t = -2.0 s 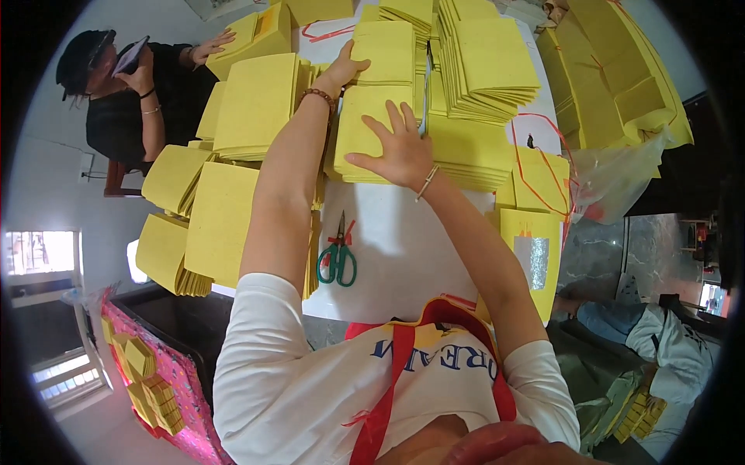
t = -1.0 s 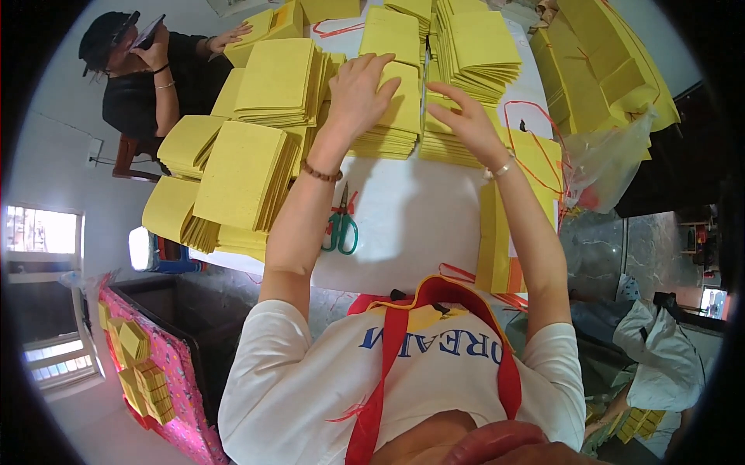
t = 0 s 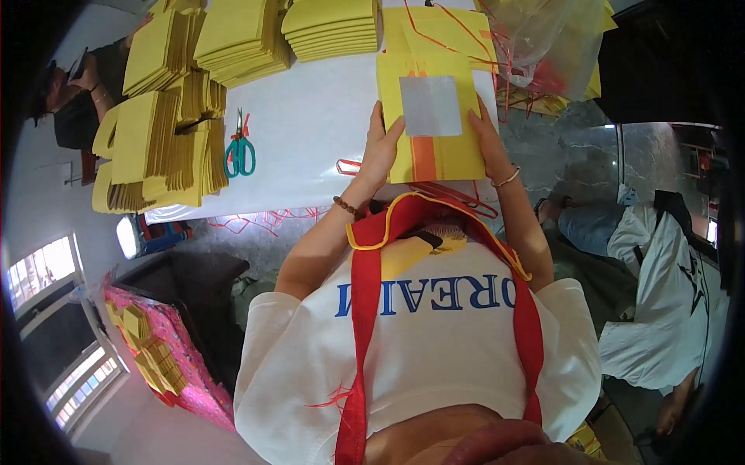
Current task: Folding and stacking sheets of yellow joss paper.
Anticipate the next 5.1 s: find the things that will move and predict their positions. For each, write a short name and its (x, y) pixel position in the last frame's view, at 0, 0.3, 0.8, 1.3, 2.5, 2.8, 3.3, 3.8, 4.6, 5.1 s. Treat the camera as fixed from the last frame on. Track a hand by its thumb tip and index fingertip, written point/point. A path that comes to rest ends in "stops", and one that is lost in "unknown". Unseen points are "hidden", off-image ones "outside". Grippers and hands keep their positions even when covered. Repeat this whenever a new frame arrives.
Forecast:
yellow joss paper sheet: hidden hidden (429, 114) (431, 120) (434, 131) (433, 119) (428, 113) stops
left hand: (394, 113)/(382, 105) (398, 120)/(380, 102) (413, 179)/(418, 156) (412, 153)/(408, 154) (384, 155)/(411, 139) (392, 139)/(393, 133) (394, 117)/(393, 127) (390, 108)/(381, 104) (441, 144)/(447, 103) (443, 140)/(446, 108)
right hand: (472, 108)/(467, 93) (465, 112)/(473, 91) (456, 142)/(450, 134) (488, 118)/(455, 127) (468, 157)/(462, 138) (462, 148)/(461, 130) (461, 126)/(463, 108) (462, 121)/(465, 105) (442, 152)/(453, 116) (452, 148)/(456, 112)

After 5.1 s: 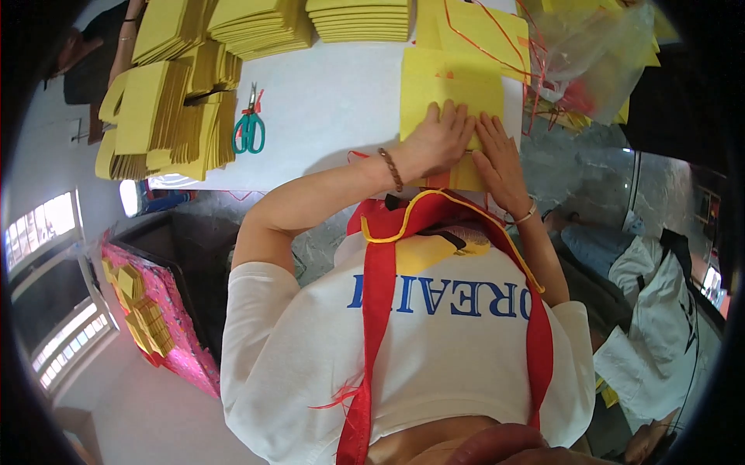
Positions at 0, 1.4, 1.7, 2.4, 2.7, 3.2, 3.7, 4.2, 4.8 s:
yellow joss paper sheet: (452, 114) (331, 97) stops
left hand: (460, 145)/(470, 114) (347, 117)/(341, 93) (348, 116)/(341, 93) (381, 86)/(390, 84) (403, 90)/(413, 85) (421, 101)/(409, 87) (430, 184)/(440, 161) (433, 150)/(428, 150) (428, 141)/(427, 145)
right hand: (469, 156)/(479, 119) (476, 156)/(478, 124) (480, 157)/(482, 128) (501, 135)/(506, 110) (495, 127)/(498, 107) (497, 130)/(505, 107) (485, 154)/(479, 137) (529, 135)/(495, 118) (494, 152)/(491, 127)

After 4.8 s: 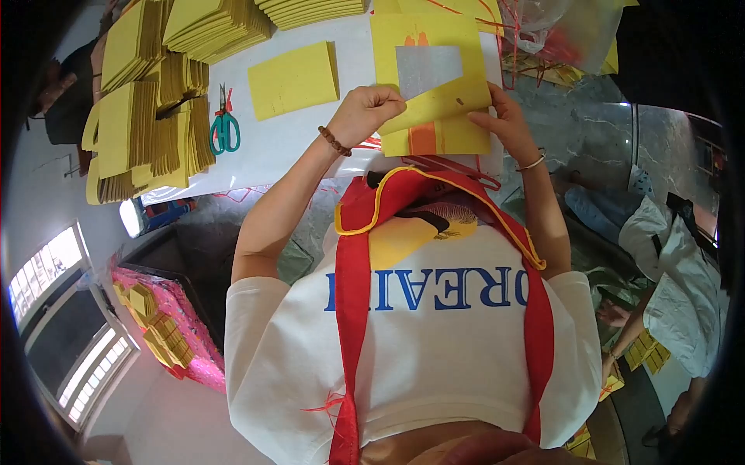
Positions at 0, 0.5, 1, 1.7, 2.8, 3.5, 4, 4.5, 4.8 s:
yellow joss paper sheet: (433, 84) (434, 84) (432, 103) (428, 89) (428, 84) (423, 84) (311, 57) (293, 81) (298, 82)
left hand: (401, 107)/(401, 112) (391, 120)/(411, 97) (395, 137)/(401, 123) (395, 96)/(390, 99) (448, 120)/(445, 77) (435, 121)/(443, 91) (308, 85)/(316, 50) (294, 100)/(304, 71) (302, 110)/(311, 76)
right hand: (475, 109)/(468, 84) (477, 108)/(471, 87) (471, 143)/(465, 124) (468, 111)/(469, 89) (465, 109)/(478, 77) (462, 111)/(463, 77) (523, 76)/(522, 58) (508, 82)/(505, 66) (504, 88)/(501, 74)

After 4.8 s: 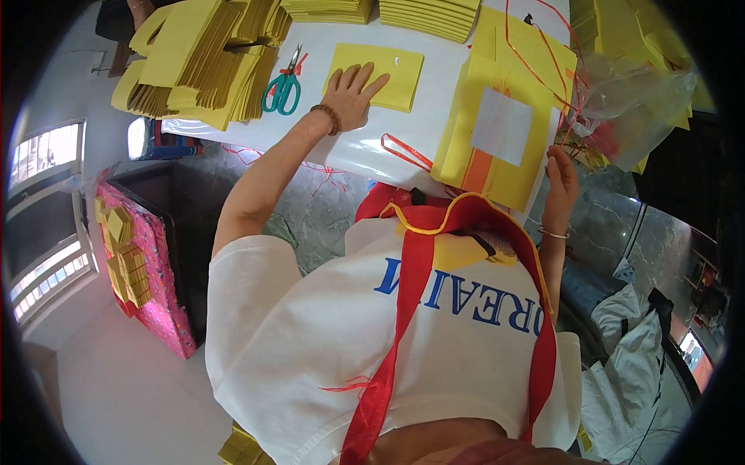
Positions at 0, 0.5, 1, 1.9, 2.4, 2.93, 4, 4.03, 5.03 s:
left hand: (364, 103)/(387, 77) (365, 99)/(387, 69) (462, 180)/(476, 164) (468, 146)/(464, 150) (450, 140)/(479, 132) (459, 143)/(454, 137) (461, 118)/(453, 118) (461, 118)/(453, 118) (495, 166)/(508, 134)
right hand: (552, 160)/(554, 147) (514, 171)/(520, 155) (513, 169)/(517, 155) (532, 170)/(524, 151) (523, 172)/(525, 156) (510, 181)/(514, 166) (520, 150)/(529, 137) (520, 150)/(529, 137) (538, 146)/(531, 126)

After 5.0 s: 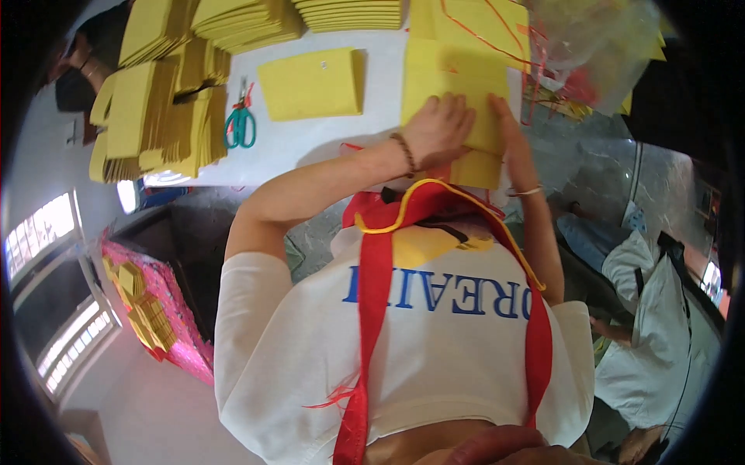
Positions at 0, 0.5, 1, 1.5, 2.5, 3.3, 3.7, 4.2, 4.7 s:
yellow joss paper sheet: (454, 112) (312, 82) (316, 90) stops
left hand: (465, 148)/(472, 112) (314, 104)/(323, 76) (319, 108)/(330, 81) (325, 112)/(324, 77) (328, 94)/(329, 83) (414, 113)/(400, 82) (430, 174)/(436, 159) (429, 143)/(425, 143) (425, 137)/(423, 141)
right hand: (504, 119)/(495, 97) (558, 118)/(540, 98) (477, 101)/(468, 86) (366, 116)/(354, 109) (453, 108)/(446, 90) (497, 131)/(510, 103) (491, 135)/(478, 130) (531, 121)/(487, 115) (516, 127)/(495, 110)

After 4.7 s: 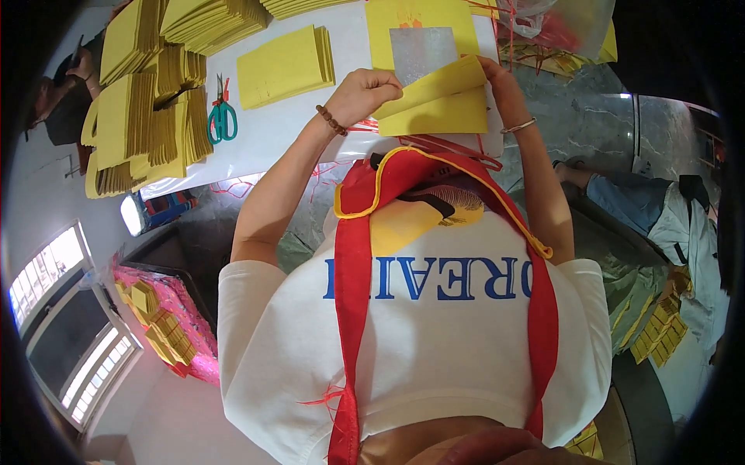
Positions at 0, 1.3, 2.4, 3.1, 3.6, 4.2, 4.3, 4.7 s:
yellow joss paper sheet: (427, 65) (429, 69) (436, 63) (434, 74) (433, 79) stops
left hand: (398, 92)/(398, 99) (405, 136)/(428, 108) (403, 86)/(399, 78) (389, 93)/(404, 80) (395, 105)/(389, 97) (391, 99)/(366, 68) (390, 99)/(361, 64) (390, 89)/(364, 52)
right hand: (491, 66)/(467, 56) (464, 83)/(457, 71) (475, 77)/(464, 63) (475, 93)/(470, 68) (470, 113)/(465, 91) (467, 91)/(464, 75) stops

